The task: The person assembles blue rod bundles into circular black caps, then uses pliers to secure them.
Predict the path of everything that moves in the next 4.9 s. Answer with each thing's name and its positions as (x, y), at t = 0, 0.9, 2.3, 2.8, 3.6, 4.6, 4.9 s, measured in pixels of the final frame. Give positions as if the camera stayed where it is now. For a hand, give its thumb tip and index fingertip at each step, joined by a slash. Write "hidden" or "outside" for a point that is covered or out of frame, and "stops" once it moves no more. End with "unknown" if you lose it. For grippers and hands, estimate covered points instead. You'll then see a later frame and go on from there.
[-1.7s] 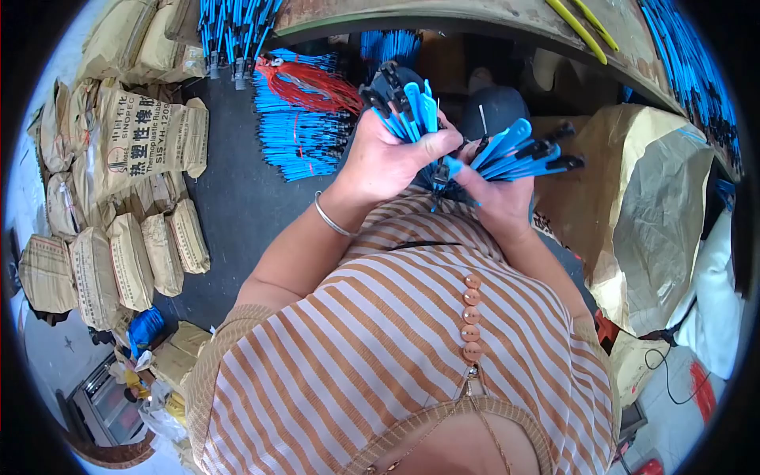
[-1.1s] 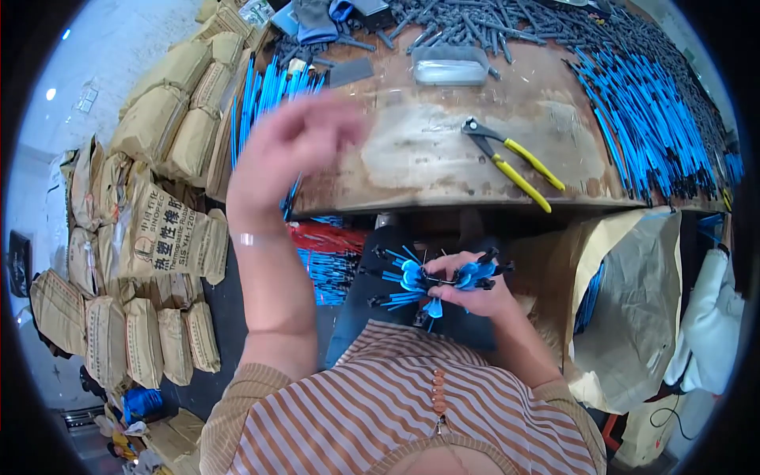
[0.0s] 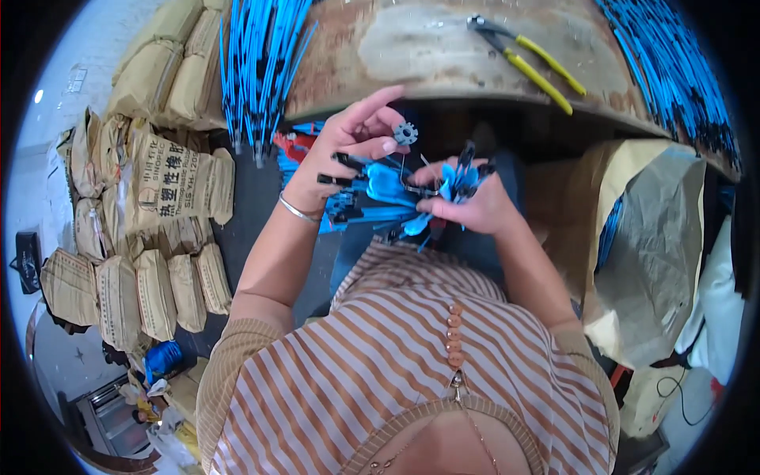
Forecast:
blue rod bundle with black tips: (404, 196) (382, 207) (414, 211) (430, 230) (429, 223) (425, 192) (408, 199)
dark gray notched circular cap: (405, 133) (379, 186) (409, 202) (433, 215) (435, 210) (432, 185) (412, 195)
left hand: (393, 146)/(403, 97) (344, 205)/(390, 175) (414, 218)/(415, 198) (427, 237)/(439, 214) (428, 223)/(436, 179) (396, 197)/(398, 164) (413, 211)/(409, 182)
right hand: (427, 205)/(428, 183) (386, 217)/(397, 192) (427, 235)/(427, 200) (447, 250)/(449, 230) (439, 224)/(448, 195) (422, 213)/(422, 166) (407, 217)/(416, 172)

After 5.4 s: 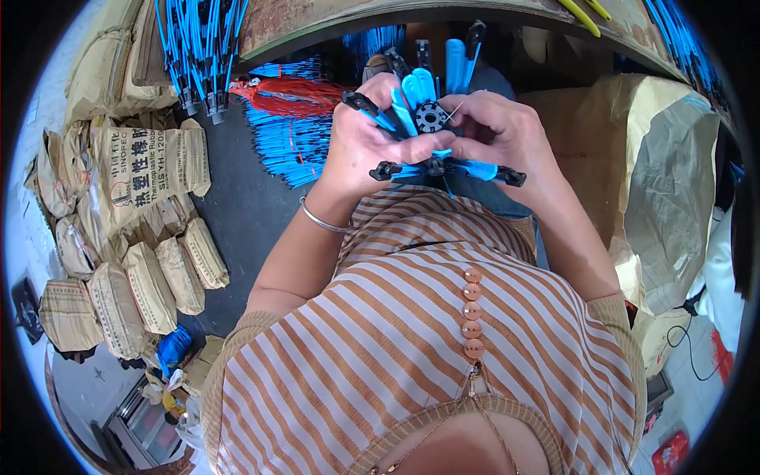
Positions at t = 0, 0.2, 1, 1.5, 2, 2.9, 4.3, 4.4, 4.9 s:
blue rod bundle with black tips: (430, 125) (432, 119) (431, 124) (430, 108) (436, 125) (443, 141) (411, 133) stops
dark gray notched circular cap: (430, 116) (429, 109) (428, 114) (421, 99) (424, 128) (428, 150) (397, 142) stops
yellow-handled pliers: (582, 13) (582, 13) (582, 13) (582, 13) (568, 55) (527, 145) (469, 160) (477, 174) (477, 175)
left hand: (443, 141)/(416, 118) (446, 135)/(423, 109) (453, 135)/(438, 102) (448, 111)/(429, 80) (446, 145)/(440, 115) (453, 176)/(447, 135) (417, 185)/(421, 142) stops
right hand: (454, 142)/(447, 106) (455, 134)/(445, 104) (452, 136)/(449, 114) (465, 114)/(456, 97) outside (543, 141)/(502, 133) (511, 217)/(489, 156) (518, 200)/(499, 149) (513, 204)/(489, 144)

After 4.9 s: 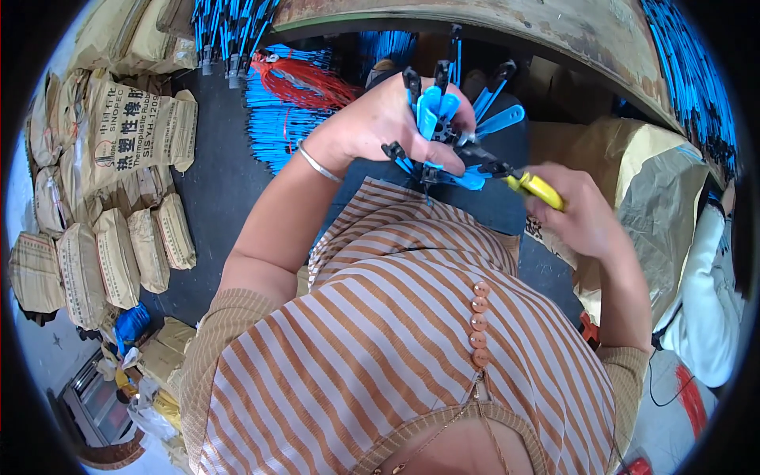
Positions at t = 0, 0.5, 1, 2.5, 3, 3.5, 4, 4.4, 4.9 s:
dark gray notched circular cap: (443, 131) (449, 131) (446, 125) (155, 70) hidden hidden hidden hidden hidden
yellow-handled pliers: (511, 175) (502, 166) (502, 169) hidden outside hidden hidden hidden hidden
right hand: (528, 212)/(521, 151) (529, 212)/(513, 143) (523, 195)/(506, 156) unknown

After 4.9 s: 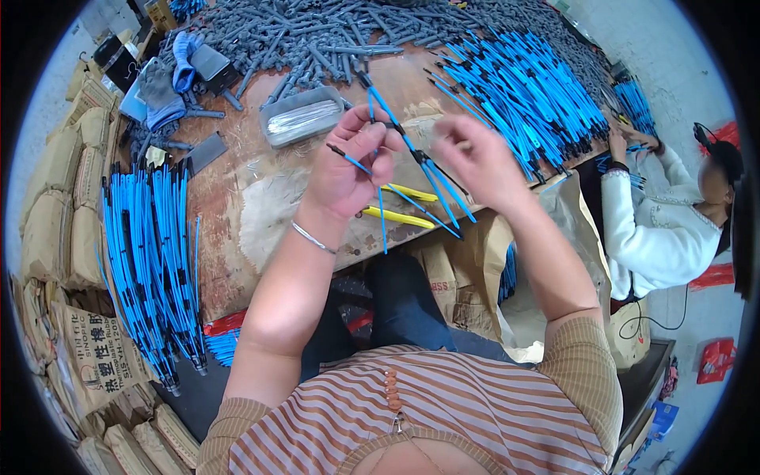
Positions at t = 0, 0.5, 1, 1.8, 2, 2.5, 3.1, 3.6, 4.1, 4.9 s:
blue rod bundle with black tips: (398, 154) (395, 181) (400, 181) (395, 171) (391, 170) (381, 176) (380, 186) (388, 189) (375, 175) (381, 191)
left hand: (369, 128)/(378, 115) (390, 160)/(399, 150) (392, 142)/(400, 133) (365, 144)/(382, 136) (372, 143)/(389, 139) (361, 129)/(374, 126) (360, 136)/(371, 133) (364, 152)/(373, 136) (356, 144)/(365, 129) (360, 139)/(372, 133)
right hand: (437, 145)/(438, 143) (495, 75)/(503, 73) (528, 52)/(532, 50) (439, 70)/(454, 77) (437, 59)/(447, 62) (470, 83)/(474, 78) (499, 74)/(488, 56) (433, 187)/(416, 165) (416, 109)/(410, 96) (425, 192)/(419, 173)

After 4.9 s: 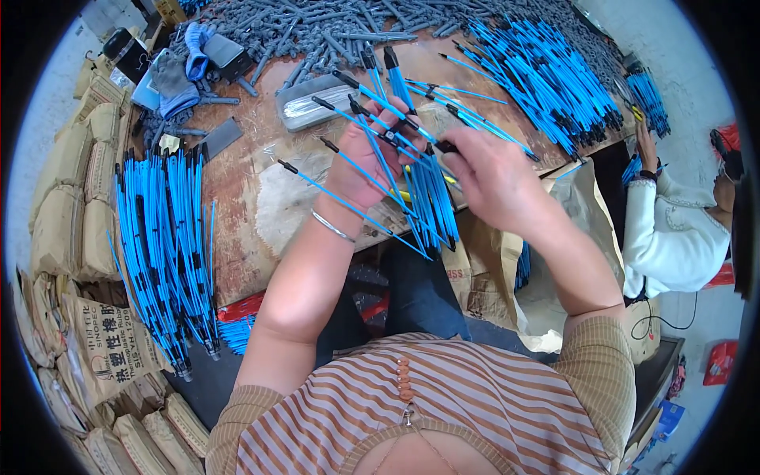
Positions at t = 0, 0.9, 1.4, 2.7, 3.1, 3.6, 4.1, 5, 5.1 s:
blue rod bundle with black tips: (406, 160) (416, 153) (406, 156) (444, 147) (420, 148) (406, 161) (436, 158) (428, 118) (427, 122)
left hand: (384, 109)/(396, 103) (400, 119)/(412, 99) (386, 121)/(401, 109) (438, 127)/(444, 121) (409, 109)/(420, 101) (391, 107)/(399, 99) (415, 113)/(422, 100) (418, 90)/(425, 84) (420, 92)/(426, 86)
right hand: (450, 161)/(444, 143) (462, 104)/(469, 96) (568, 55)/(557, 48) (506, 67)/(513, 61) (475, 40)/(485, 36) (478, 53)/(484, 57) (483, 142)/(484, 133) (538, 26)/(545, 20) (537, 21)/(544, 16)

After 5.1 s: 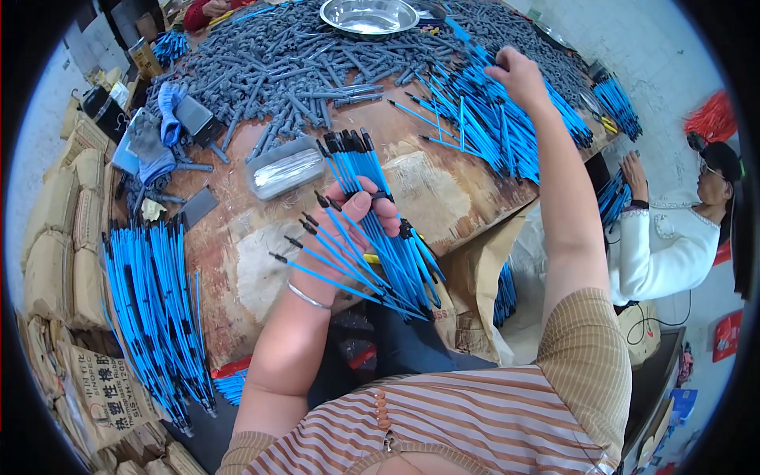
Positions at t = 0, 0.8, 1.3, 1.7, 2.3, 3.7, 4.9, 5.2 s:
blue rod bundle with black tips: (370, 223) (374, 451) (337, 453) (310, 431) (311, 440) (293, 415) (276, 404) (280, 406)
left hand: (361, 195)/(368, 185) outside/(386, 458) (351, 453)/(345, 445) (331, 433)/(324, 423) (311, 429)/(312, 426) (300, 410)/(299, 402) (282, 401)/(283, 392) (282, 402)/(284, 393)
right hand: (489, 70)/(497, 61) (412, 436)/(405, 425) (408, 446)/(392, 428) outside (290, 453)/(262, 446) outside/(268, 462) (238, 287)/(243, 278) (282, 391)/(269, 390)

